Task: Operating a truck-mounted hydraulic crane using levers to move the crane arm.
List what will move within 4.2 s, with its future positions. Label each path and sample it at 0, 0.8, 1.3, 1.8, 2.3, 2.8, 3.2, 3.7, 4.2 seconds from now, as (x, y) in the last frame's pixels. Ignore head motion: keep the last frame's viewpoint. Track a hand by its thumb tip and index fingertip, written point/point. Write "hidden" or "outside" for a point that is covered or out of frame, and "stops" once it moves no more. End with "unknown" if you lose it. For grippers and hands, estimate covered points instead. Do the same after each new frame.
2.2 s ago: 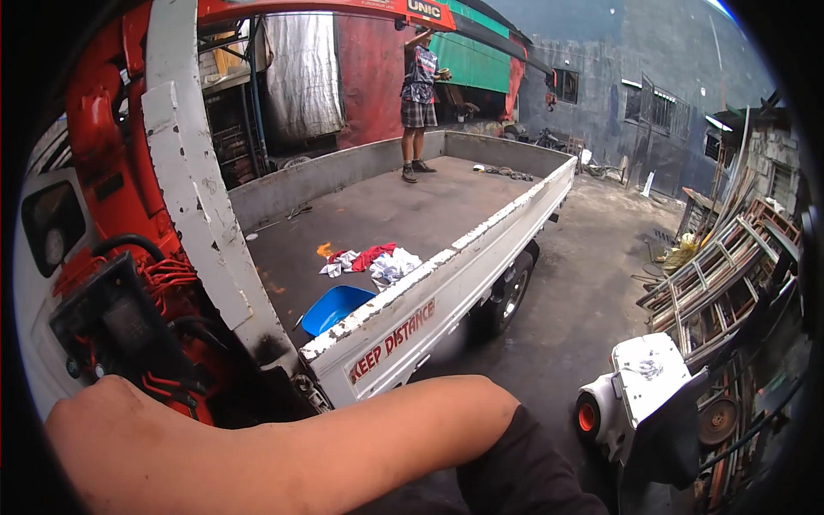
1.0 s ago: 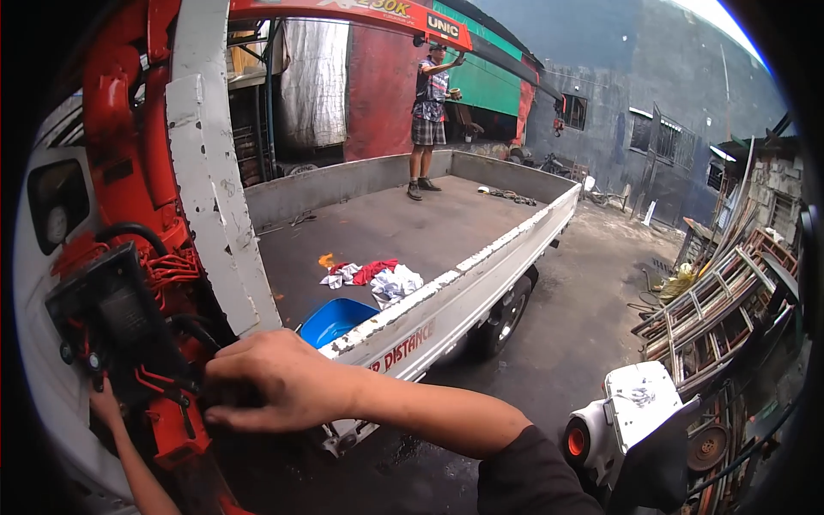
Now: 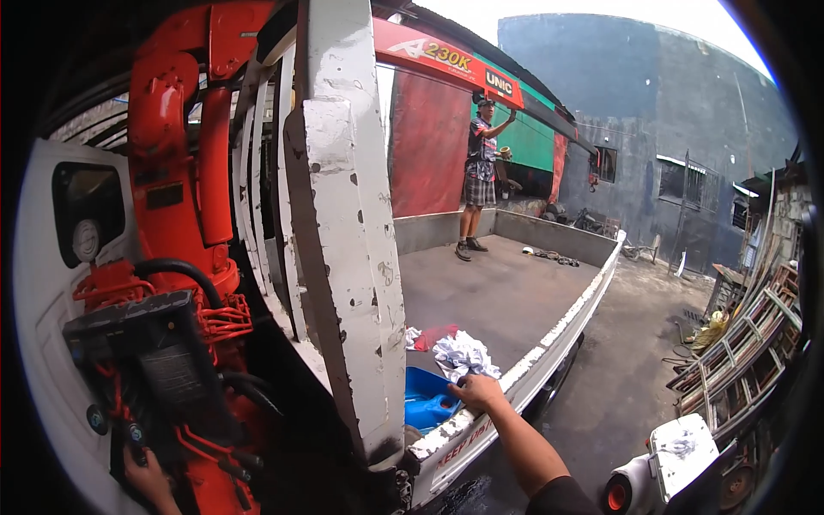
right hand: (450, 386)/(461, 387) (465, 374)/(473, 376) (472, 374)/(478, 376) (464, 377)/(469, 376) stops

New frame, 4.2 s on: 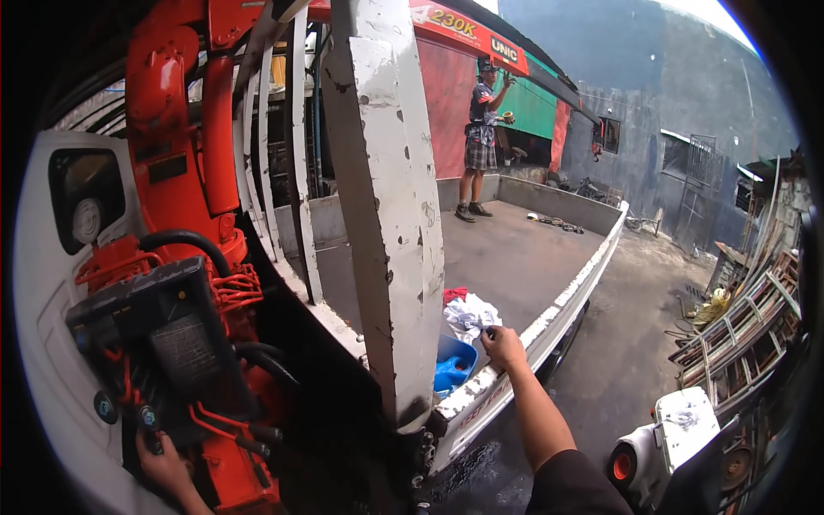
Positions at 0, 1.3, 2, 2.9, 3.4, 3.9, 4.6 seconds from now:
crane control lever with black knob: (153, 442) (154, 444) (152, 444) (155, 433) (154, 417) (155, 405) (160, 412)
left hand: (158, 437)/(142, 425) (159, 439)/(142, 425) (156, 440)/(140, 427) (159, 429)/(142, 418) (157, 418)/(143, 408) (161, 409)/(151, 402) (168, 413)/(156, 405)
right hand: (484, 334)/(488, 332) (582, 101)/(585, 56) (624, 133)/(656, 85) (682, 211)/(726, 180) unknown

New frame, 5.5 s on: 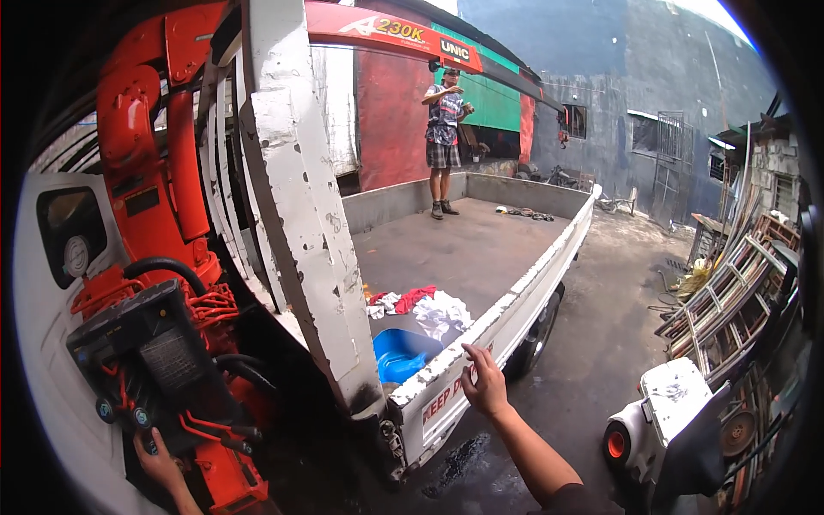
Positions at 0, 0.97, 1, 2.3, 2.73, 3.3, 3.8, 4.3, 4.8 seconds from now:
crane control lever with black knob: (149, 443) (134, 431) stops
right hand: (466, 373)/(467, 348) (575, 168)/(603, 144) (575, 171)/(605, 146) (486, 216)/(525, 186) (453, 324)/(453, 320) (475, 215)/(488, 194) (494, 130)/(511, 105) (475, 187)/(475, 170) (437, 342)/(439, 339)

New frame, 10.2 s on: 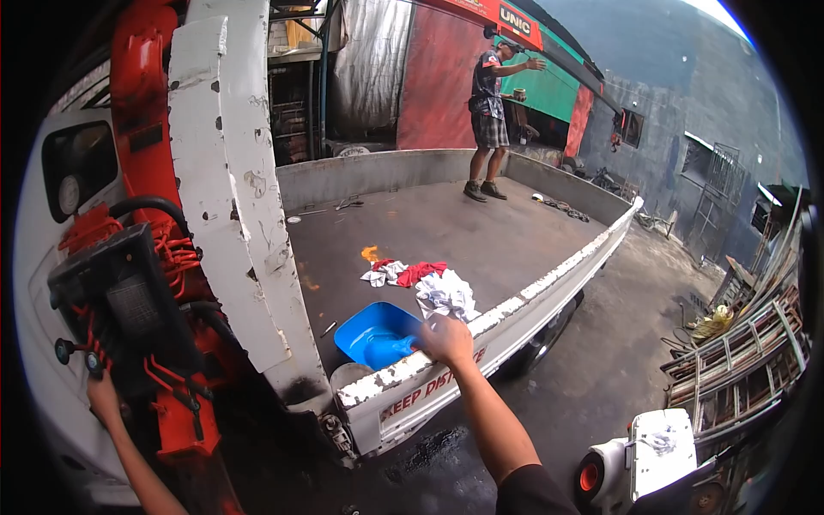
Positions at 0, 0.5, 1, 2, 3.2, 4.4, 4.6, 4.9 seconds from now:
crane control lever with black knob: (98, 375) (97, 377) (95, 377) (97, 374) (102, 374) (113, 384) stops
left hand: (101, 368)/(97, 375) (101, 370)/(97, 376) (99, 369)/(95, 374) (101, 369)/(97, 372) (105, 372)/(98, 363) (115, 374)/(106, 364) stops
right hand: (425, 324)/(430, 326) (424, 326)/(429, 325) (424, 325)/(429, 324) (423, 324)/(430, 325) (426, 322)/(432, 319) (440, 331)/(482, 320) stops

